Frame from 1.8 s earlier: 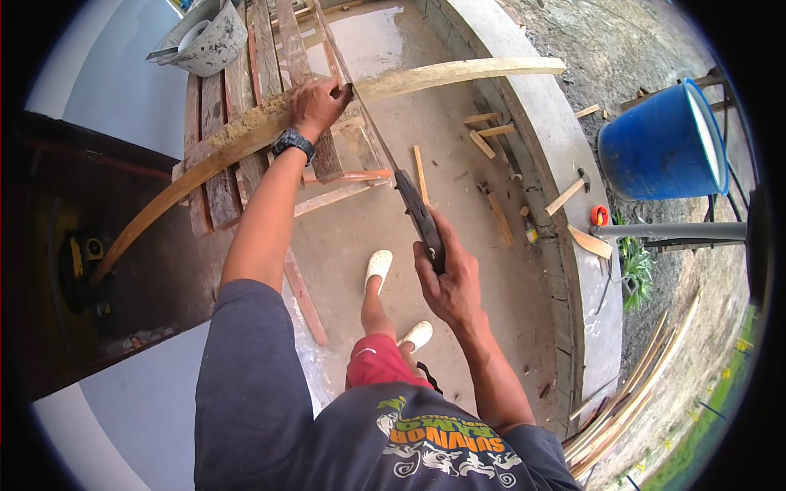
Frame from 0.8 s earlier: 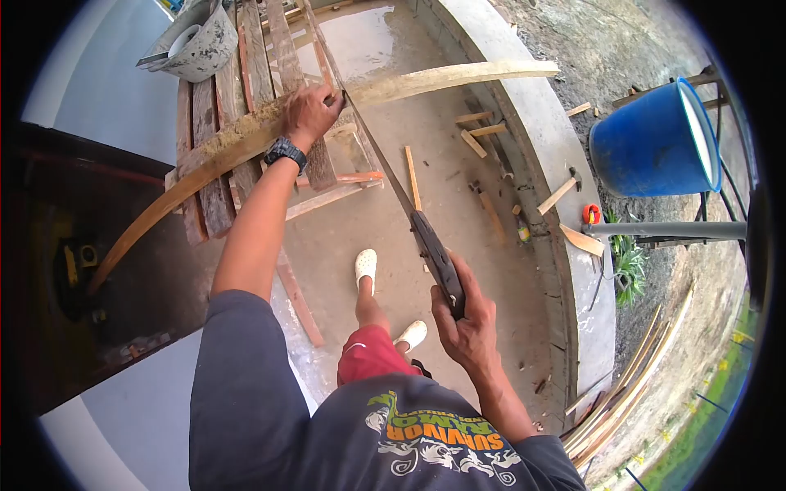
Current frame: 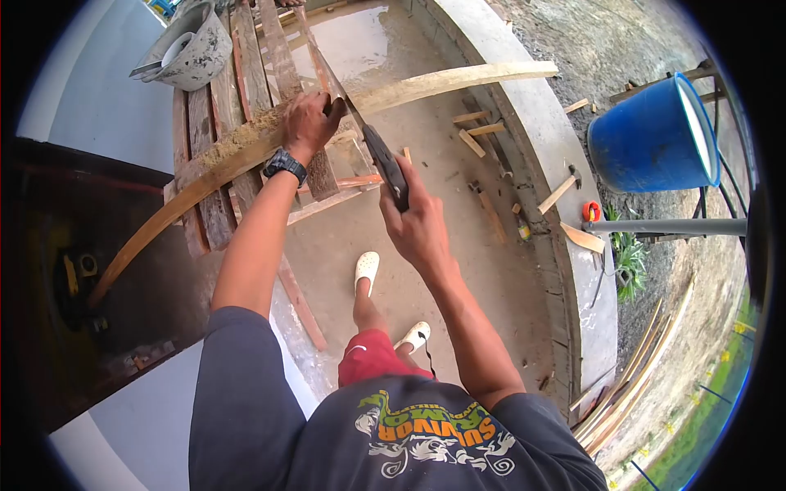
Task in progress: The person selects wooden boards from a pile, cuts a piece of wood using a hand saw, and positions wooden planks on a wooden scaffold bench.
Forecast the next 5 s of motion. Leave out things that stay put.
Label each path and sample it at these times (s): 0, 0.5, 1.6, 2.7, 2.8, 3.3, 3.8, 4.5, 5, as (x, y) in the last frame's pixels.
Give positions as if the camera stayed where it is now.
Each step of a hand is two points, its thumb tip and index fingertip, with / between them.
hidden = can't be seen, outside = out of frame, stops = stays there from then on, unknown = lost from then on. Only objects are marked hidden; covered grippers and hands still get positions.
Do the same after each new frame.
hand saw with black handle: (354, 110) (376, 163) (388, 188) (396, 200) (358, 110) (379, 155) (391, 193) (346, 73) (348, 105)
left hand: (339, 102)/(327, 109) (339, 125)/(328, 106) (348, 124)/(326, 107) (341, 122)/(330, 105) (341, 123)/(330, 106) (344, 122)/(332, 106) (341, 122)/(330, 105) (340, 122)/(330, 107) (333, 128)/(323, 112)
right hand: (390, 198)/(399, 163) (404, 248)/(417, 207) (416, 274)/(427, 237) (415, 290)/(428, 253) (383, 211)/(395, 174) (404, 248)/(412, 214) (414, 286)/(424, 252) (369, 163)/(377, 130) (370, 203)/(379, 167)

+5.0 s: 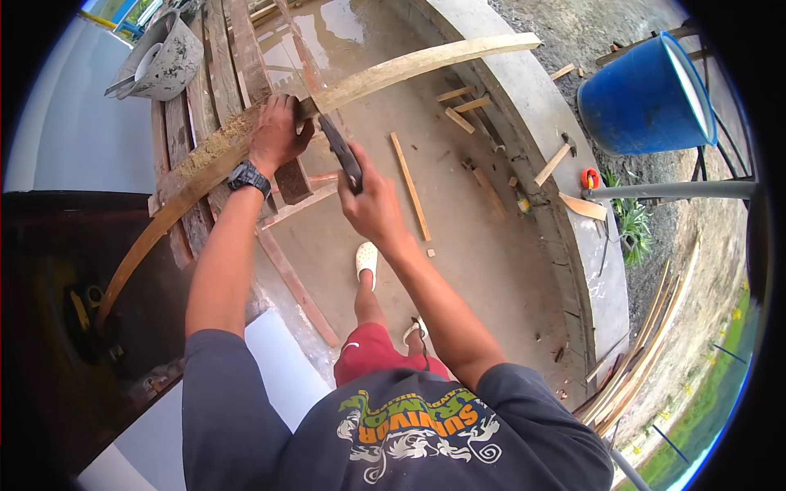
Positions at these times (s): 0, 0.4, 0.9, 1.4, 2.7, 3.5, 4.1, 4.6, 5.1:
hand saw with black handle: (316, 96) (370, 223) (362, 209) (351, 187) (319, 127) (340, 160) (361, 201) (340, 163) (321, 121)
right hand: (352, 196)/(357, 156) (405, 312)/(410, 277) (394, 299)/(400, 265) (381, 274)/(388, 238) (354, 213)/(357, 177) (372, 246)/(377, 207) (392, 285)/(398, 246) (373, 250)/(378, 213) (352, 201)/(356, 169)

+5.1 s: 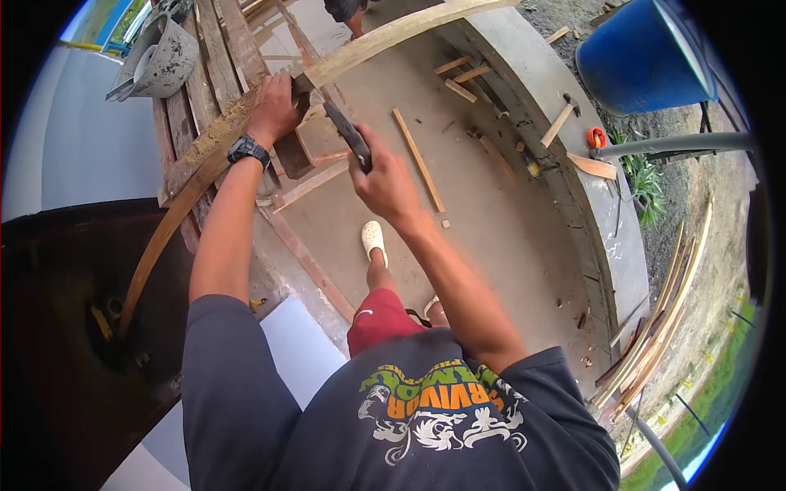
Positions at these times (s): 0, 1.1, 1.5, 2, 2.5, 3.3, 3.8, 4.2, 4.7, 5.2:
hand saw with black handle: (319, 88) (366, 153) (344, 123) (357, 139) (342, 117) (354, 131) (349, 121) (472, 246) (543, 290) (503, 310)
long wooden plank: (188, 196) (189, 187) (189, 191) (187, 189) (178, 195) (176, 191) (171, 204) (166, 234) (204, 379) (279, 398)
left hand: (306, 98)/(292, 85) (304, 98)/(290, 83) (303, 99)/(292, 82) (303, 96)/(290, 79) (302, 92)/(289, 78) (307, 100)/(295, 86) (310, 99)/(293, 87) (342, 117)/(310, 99) (148, 209)/(107, 184) (238, 375)/(230, 355)
right hand: (358, 161)/(359, 130) (400, 227)/(401, 190) (380, 199)/(383, 163) (395, 214)/(396, 179) (382, 192)/(384, 147) (394, 209)/(401, 179) (386, 203)/(395, 165) (488, 317)/(498, 281) (556, 342)/(566, 318) (520, 359)/(529, 335)

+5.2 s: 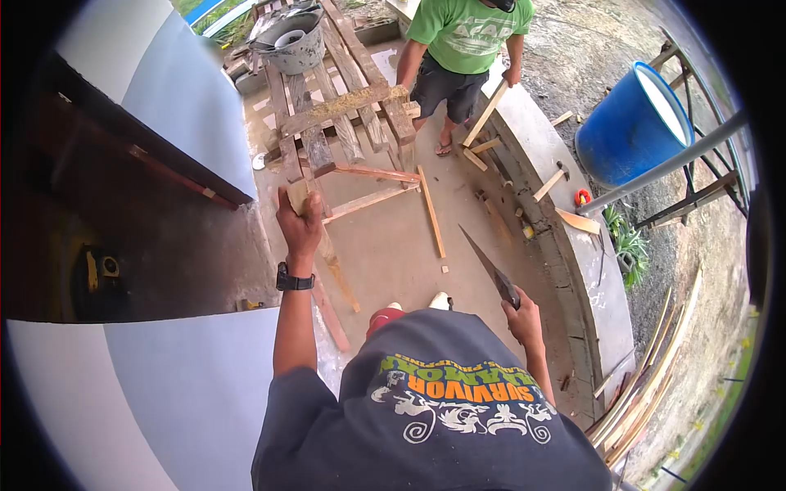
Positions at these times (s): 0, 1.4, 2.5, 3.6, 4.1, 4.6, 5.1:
hand saw with black handle: (490, 268) (579, 183) (571, 187) stops
long wooden plank: (322, 239) (500, 211) (473, 214) (408, 193) (434, 183) (462, 185) (483, 187)
left hand: (315, 191)/(305, 194) (471, 182)/(471, 185) (420, 185)/(426, 188) (415, 192)/(385, 175) (448, 210)/(419, 196) unknown
right hand: (505, 304)/(512, 289) (571, 210)/(580, 200) (553, 199)/(563, 187) (412, 162)/(415, 159) (460, 150)/(457, 147) unknown

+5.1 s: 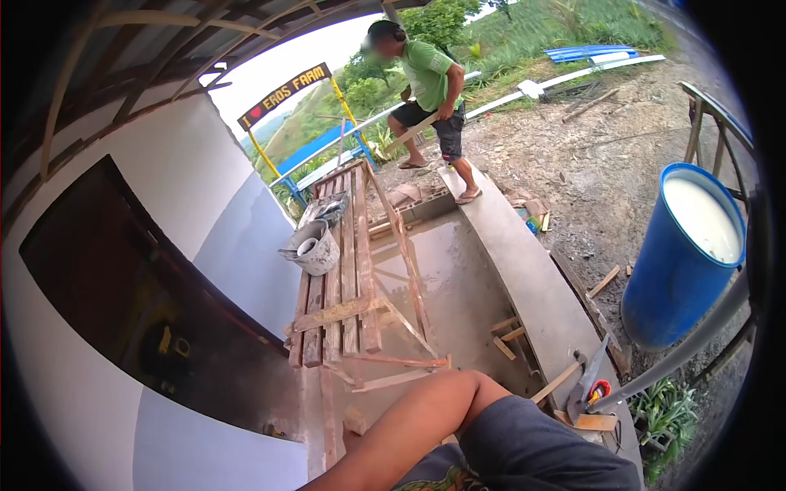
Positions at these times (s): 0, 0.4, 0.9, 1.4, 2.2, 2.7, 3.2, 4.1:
long wooden plank: (355, 423) (355, 419) (385, 394) (426, 332) (374, 208) (312, 160) (253, 185) (265, 235)
pencil: hidden (357, 398) (491, 381) hidden hidden hidden hidden hidden
left hand: (371, 423)/(357, 417) (367, 424)/(355, 421) (391, 401)/(377, 396) (423, 344)/(412, 332) (420, 310)/(398, 302) (392, 274)/(374, 282) (332, 289)/(322, 294) (331, 277)/(312, 281)

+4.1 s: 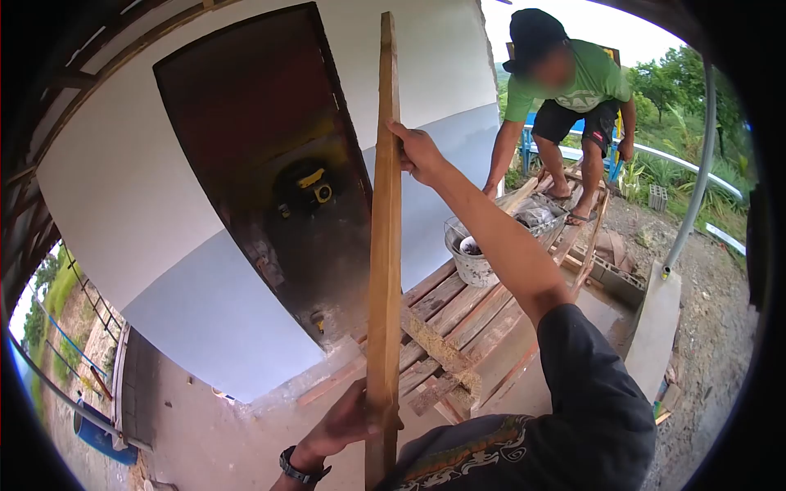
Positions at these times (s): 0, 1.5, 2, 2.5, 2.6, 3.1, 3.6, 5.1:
long wooden plank: (386, 264) (379, 237) (453, 281) (463, 275) (471, 284) (481, 332) (451, 347) (413, 367)
left hand: (382, 427)/(384, 376) (350, 435)/(325, 410) (380, 438)/(363, 421) (417, 428)/(398, 429) (420, 429)/(400, 430) (433, 381)/(420, 370) (458, 354)/(442, 341) (458, 340)/(437, 328)
right hand: (389, 120)/(387, 141) (375, 233)/(379, 245) (423, 342)/(424, 345) (431, 368)/(429, 365) (436, 373)/(435, 364) (485, 338)/(480, 343) (545, 371)/(543, 375) (424, 400)/(431, 402)

